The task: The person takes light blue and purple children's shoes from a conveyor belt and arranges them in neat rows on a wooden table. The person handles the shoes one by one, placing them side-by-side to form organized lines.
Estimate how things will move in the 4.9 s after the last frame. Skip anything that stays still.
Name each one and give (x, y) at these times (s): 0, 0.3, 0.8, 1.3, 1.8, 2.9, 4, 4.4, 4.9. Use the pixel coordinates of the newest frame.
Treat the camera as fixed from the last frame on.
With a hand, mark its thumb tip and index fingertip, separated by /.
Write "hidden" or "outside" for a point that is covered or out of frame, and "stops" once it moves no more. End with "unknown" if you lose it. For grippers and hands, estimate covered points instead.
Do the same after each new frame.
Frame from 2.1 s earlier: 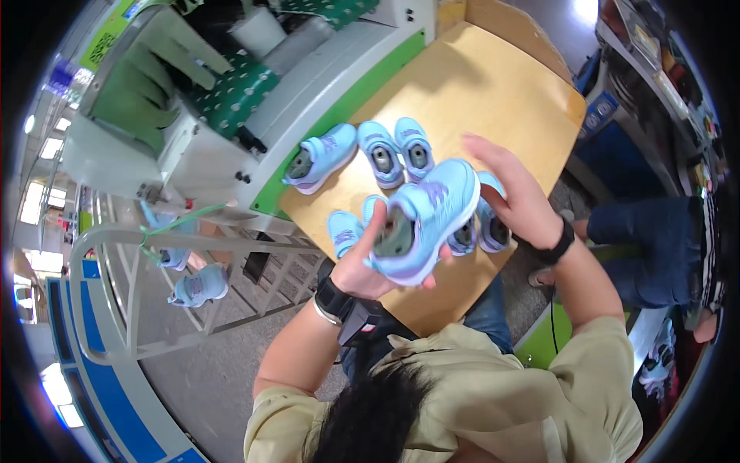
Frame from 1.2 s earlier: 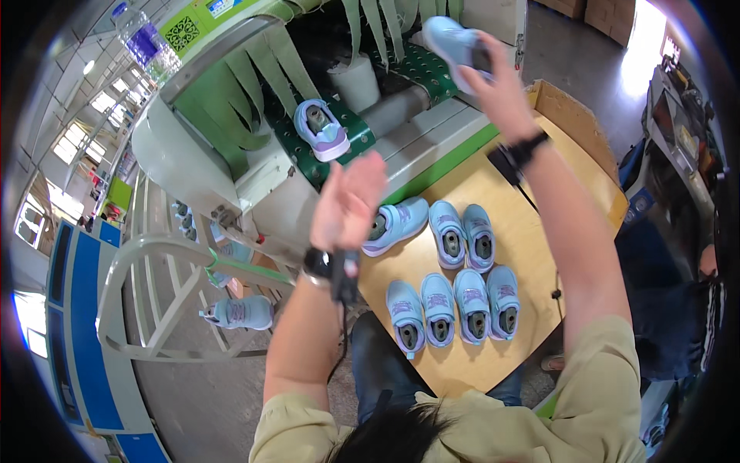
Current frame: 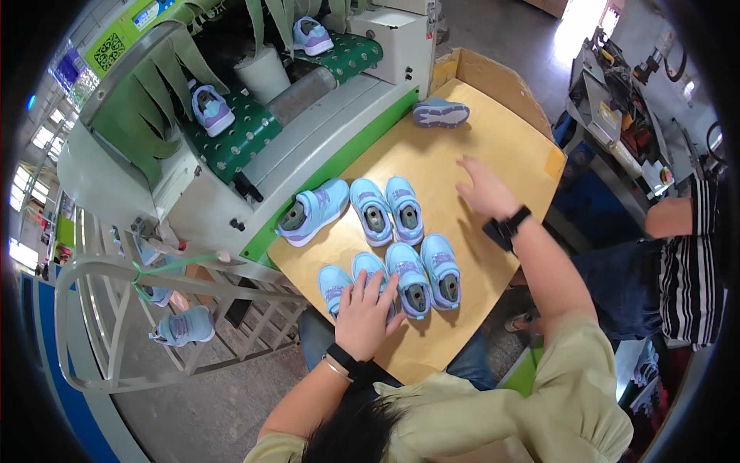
light blue and purple children's shoe: (441, 113) (439, 109) (467, 216) (349, 320) (222, 106) (218, 100) hidden hidden hidden
light blue and purple children's shoe: (441, 271) (441, 271) (441, 271) (443, 271) (450, 267) (299, 39) (299, 39) (299, 39) hidden
light blue and purple children's shoe: hidden hidden hidden hidden hidden (450, 165) (448, 223) (449, 223) (466, 265)
left hand: (402, 315)/(396, 276) (399, 315)/(394, 278) (403, 307)/(392, 269) (339, 256)/(391, 257) (226, 132)/(257, 116) (395, 306)/(391, 280) (395, 299)/(391, 273) stops
right hand: (459, 186)/(460, 162) (453, 124)/(465, 105) (492, 218)/(491, 213) (439, 288)/(450, 248) (456, 288)/(473, 255) (458, 192)/(473, 154) (440, 266)/(462, 220) (445, 239)/(467, 203) (473, 288)/(486, 248)

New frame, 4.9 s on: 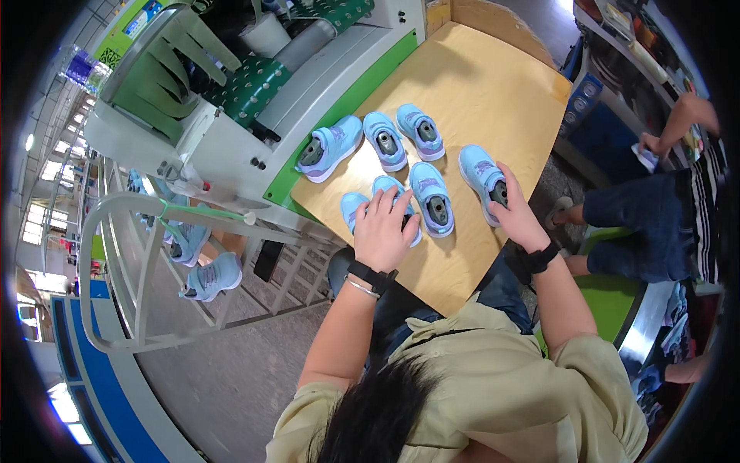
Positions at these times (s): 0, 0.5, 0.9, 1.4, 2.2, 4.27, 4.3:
light blue and purple children's shoe: (483, 183) (482, 178) (478, 156) (478, 156) (489, 176) (470, 151) (470, 149)
light blue and purple children's shoe: hidden (453, 82) (453, 82) (449, 87) (493, 139) (504, 136) (504, 134)
left hand: (415, 218)/(408, 192) (414, 219)/(406, 192) (413, 222)/(407, 195) (413, 223)/(408, 197) (415, 215)/(408, 191) (389, 207)/(383, 184) (388, 207)/(383, 184)
right hand: (494, 205)/(500, 163) (494, 198)/(499, 159) (502, 148)/(483, 122) (424, 77)/(436, 73) (498, 183)/(491, 151) (480, 176)/(481, 138) (480, 175)/(480, 137)

